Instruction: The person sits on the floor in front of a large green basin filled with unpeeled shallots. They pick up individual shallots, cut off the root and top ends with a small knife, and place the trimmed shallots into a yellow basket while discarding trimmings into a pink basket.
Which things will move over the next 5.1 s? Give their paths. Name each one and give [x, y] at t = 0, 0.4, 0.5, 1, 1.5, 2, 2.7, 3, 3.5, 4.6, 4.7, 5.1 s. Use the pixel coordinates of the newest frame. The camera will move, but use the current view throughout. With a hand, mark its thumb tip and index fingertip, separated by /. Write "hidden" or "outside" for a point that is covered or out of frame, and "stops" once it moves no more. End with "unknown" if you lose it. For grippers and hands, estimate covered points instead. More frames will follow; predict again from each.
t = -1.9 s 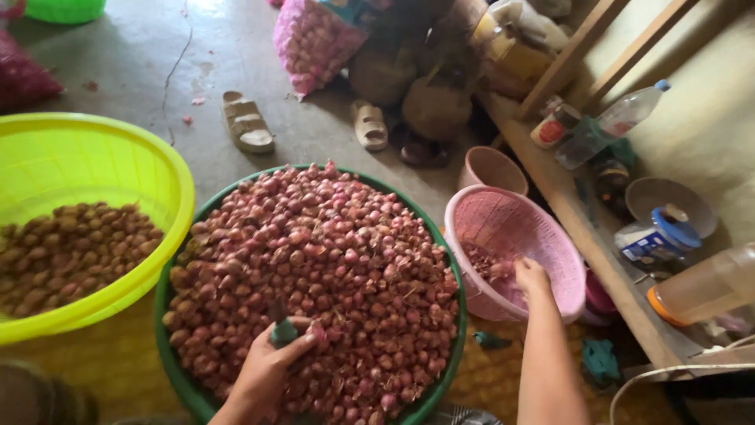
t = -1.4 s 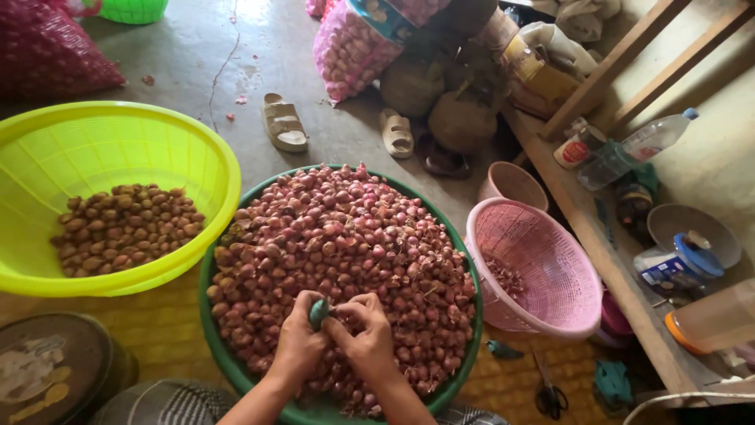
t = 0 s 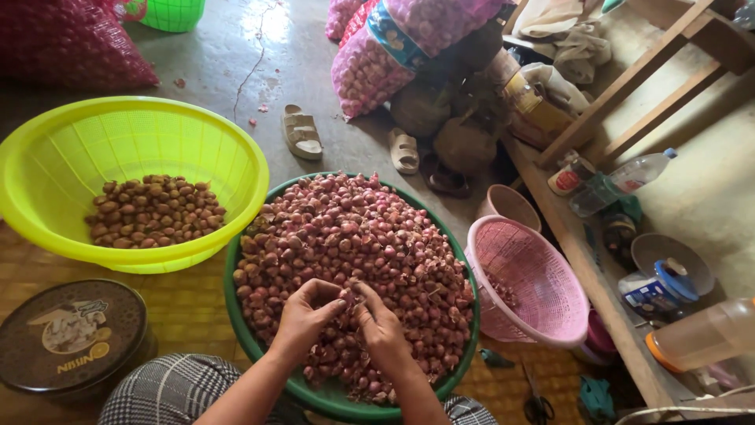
small knife with teal handle: [357, 300] [362, 314] [361, 314] [362, 312] [359, 318] [363, 323] [368, 320] [360, 327] [366, 326] [357, 322] [356, 323] [362, 331]
shallot: [346, 294] [347, 296] [347, 296] [349, 295] [346, 300] [350, 301] [339, 301] [336, 310] [347, 310] [354, 311] [353, 311] [356, 318]
left hand: [343, 300]/[340, 293] [338, 303]/[337, 296] [335, 306]/[335, 297] [341, 302]/[339, 292] [344, 306]/[342, 297] [342, 302]/[344, 296] [334, 299]/[341, 289] [329, 303]/[343, 298] [341, 314]/[343, 313] [344, 315]/[342, 314] [344, 318]/[342, 317] [349, 323]/[346, 314]
right hand: [360, 306]/[356, 282] [354, 309]/[353, 290] [354, 309]/[352, 292] [358, 308]/[351, 293] [357, 309]/[347, 301] [363, 314]/[353, 301] [367, 312]/[363, 299] [341, 325]/[349, 305] [373, 318]/[361, 303] [361, 326]/[356, 307] [360, 324]/[356, 309] [364, 318]/[352, 309]

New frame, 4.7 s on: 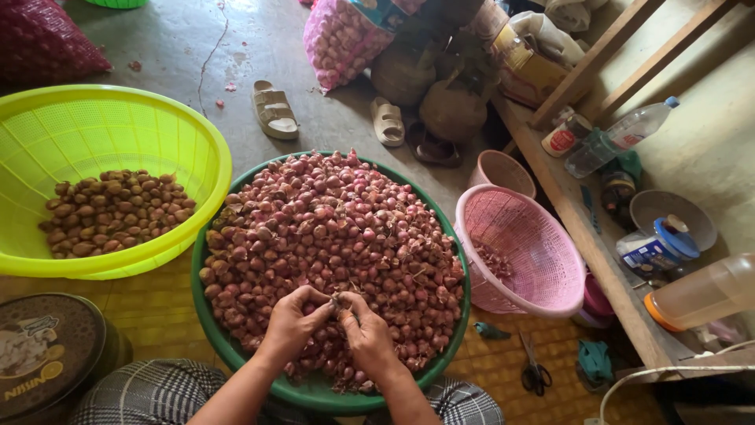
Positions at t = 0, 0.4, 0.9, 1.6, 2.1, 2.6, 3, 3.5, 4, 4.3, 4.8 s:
small knife with teal handle: [342, 311] [349, 318] [348, 319] [339, 321] [352, 313] [351, 294] [355, 294] [339, 314] [350, 315] [344, 322] [350, 322]
shallot: [335, 300] [338, 306] [332, 299] [324, 302] [109, 186] hidden hidden hidden hidden hidden hidden
shallot: hidden hidden hidden hidden hidden [304, 261] [326, 297] [325, 297] [332, 304] stops
left hand: [330, 305]/[329, 305] [335, 311]/[332, 302] [325, 302]/[323, 300] [322, 299]/[316, 298] [240, 206]/[221, 178] [301, 266]/[300, 254] [320, 301]/[318, 293] [322, 301]/[317, 293] [328, 309]/[327, 298] [318, 306]/[320, 293] [322, 304]/[321, 297]
right hand: [346, 311]/[341, 296] [350, 304]/[338, 296] [351, 308]/[340, 299] [339, 310]/[330, 302] [357, 300]/[349, 290] [336, 296]/[336, 284] [342, 290]/[336, 285] [339, 307]/[335, 300] [354, 298]/[346, 290] [346, 308]/[336, 303] [352, 305]/[340, 296]

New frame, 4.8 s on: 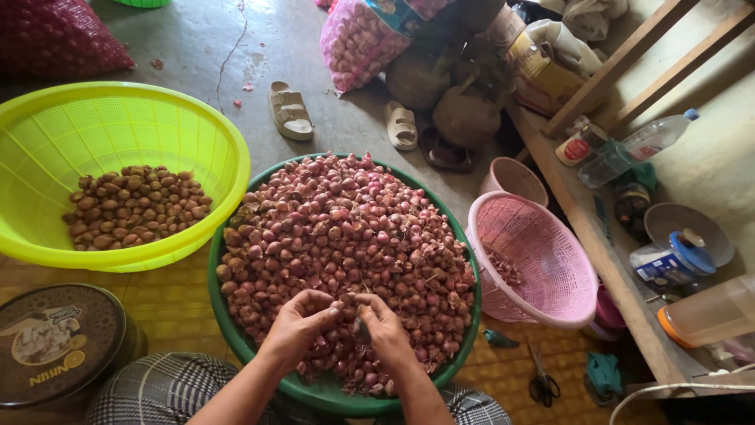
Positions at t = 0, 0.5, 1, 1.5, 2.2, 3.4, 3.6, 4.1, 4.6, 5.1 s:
small knife with teal handle: [361, 326] [356, 318] [362, 328] [351, 306] [355, 308] [358, 328] stops
shallot: hidden hidden hidden [295, 273] [338, 293] [338, 301] stops
left hand: [334, 307]/[333, 300] [335, 302]/[334, 301] [268, 251]/[263, 241] [290, 272]/[296, 267] [327, 294]/[327, 290] [337, 305]/[336, 295] [334, 305]/[336, 298] [335, 304]/[335, 292] stops
right hand: [363, 309]/[352, 299] [354, 315]/[347, 302] [366, 310]/[355, 295] [333, 308]/[339, 284] [349, 310]/[347, 290] [358, 315]/[349, 300] [358, 317]/[349, 298] [355, 310]/[346, 297] stops

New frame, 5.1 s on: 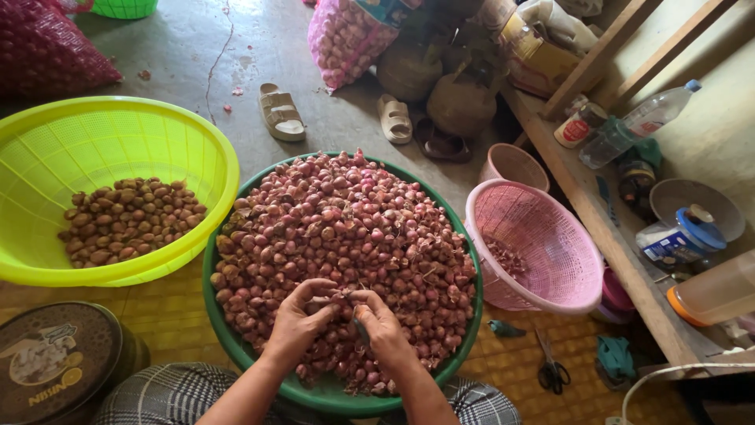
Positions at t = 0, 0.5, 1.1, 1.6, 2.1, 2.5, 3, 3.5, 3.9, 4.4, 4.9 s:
small knife with teal handle: [360, 327] [360, 326] [359, 327] [357, 323] [353, 322] [359, 326] [360, 324] [367, 316] [347, 298] [348, 303] [354, 310]
shallot: [339, 299] [338, 294] [339, 297] [339, 300] [338, 295] [343, 298] [351, 310] hidden hidden hidden hidden
shallot: hidden hidden hidden hidden hidden hidden hidden hidden [312, 279] [332, 293] [334, 304]
left hand: [334, 307]/[334, 287] [332, 297]/[331, 293] [336, 301]/[331, 286] [333, 303]/[331, 292] [328, 295]/[330, 289] [337, 300]/[337, 294] [348, 312]/[347, 311] [273, 243]/[265, 228] [309, 282]/[310, 273] [327, 300]/[326, 294] [332, 303]/[333, 302]
right hand: [359, 308]/[347, 297] [363, 309]/[353, 293] [361, 310]/[349, 294] [358, 302]/[346, 294] [356, 309]/[347, 294] [362, 313]/[351, 293] [359, 308]/[349, 302] [370, 300]/[359, 291] [344, 292]/[338, 275] [343, 303]/[337, 292] [333, 307]/[337, 307]

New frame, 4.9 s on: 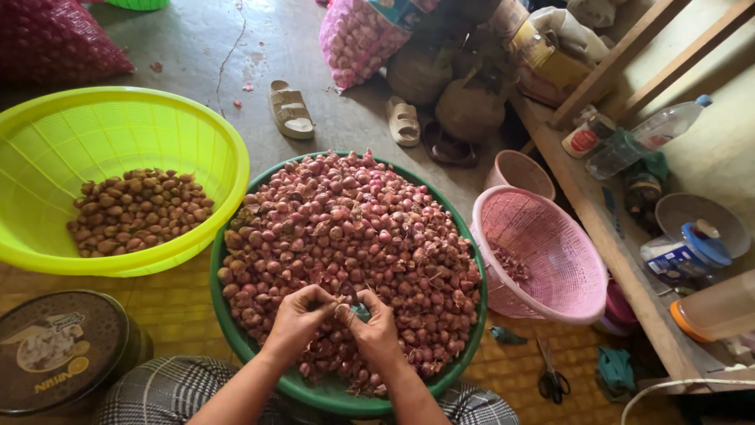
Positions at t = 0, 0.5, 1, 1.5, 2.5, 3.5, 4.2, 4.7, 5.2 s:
small knife with teal handle: [359, 311] [366, 301] [372, 298] [369, 304] [363, 296] [353, 305] [355, 317] [359, 303] [351, 315]
shallot: hidden hidden hidden hidden [316, 272] [346, 300] hidden hidden hidden
left hand: [336, 302]/[337, 301] [341, 304]/[347, 300] [341, 301]/[336, 295] [288, 271]/[287, 265] [317, 275]/[313, 264] [343, 310]/[340, 301] [296, 288]/[301, 283] [300, 315]/[304, 306] [325, 314]/[326, 310]
right hand: [338, 306]/[341, 307] [346, 303]/[351, 304] [351, 297]/[356, 280] [352, 305]/[355, 293] [344, 300]/[347, 296] [351, 302]/[348, 299] [355, 301]/[349, 288] [345, 305]/[346, 291] [333, 317]/[333, 314]

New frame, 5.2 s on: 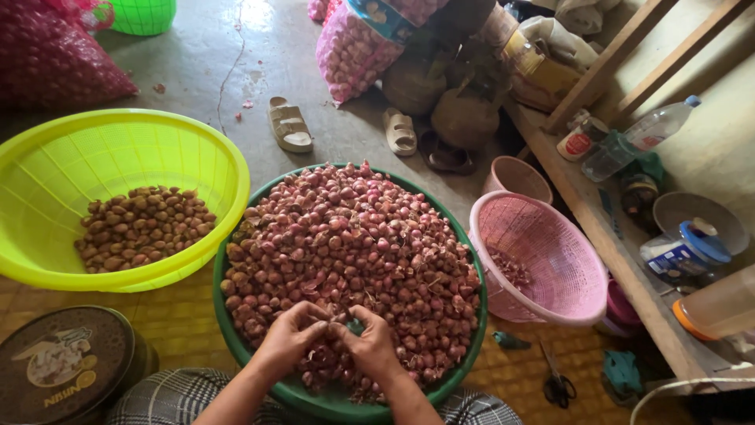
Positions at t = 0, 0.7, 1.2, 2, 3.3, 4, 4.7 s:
small knife with teal handle: [353, 325] [373, 312] [374, 310] [364, 305] [355, 314] [371, 321] [369, 320]
yellow plastic basket: [118, 199] [118, 199] [118, 199] [118, 199] [118, 199] [118, 199] [28, 226]
shallot: hidden hidden hidden [340, 307] [343, 303] [230, 202] hidden
left hand: [327, 325]/[328, 321] [317, 293]/[309, 288] [299, 287]/[302, 283] [332, 309]/[332, 306] [343, 307]/[339, 303] [253, 221]/[220, 193] [101, 305]/[60, 295]
right hand: [335, 327]/[335, 324] [357, 312]/[357, 305] [358, 313]/[359, 302] [347, 302]/[344, 297] [352, 311]/[345, 301] [374, 303]/[363, 299] [366, 299]/[357, 294]

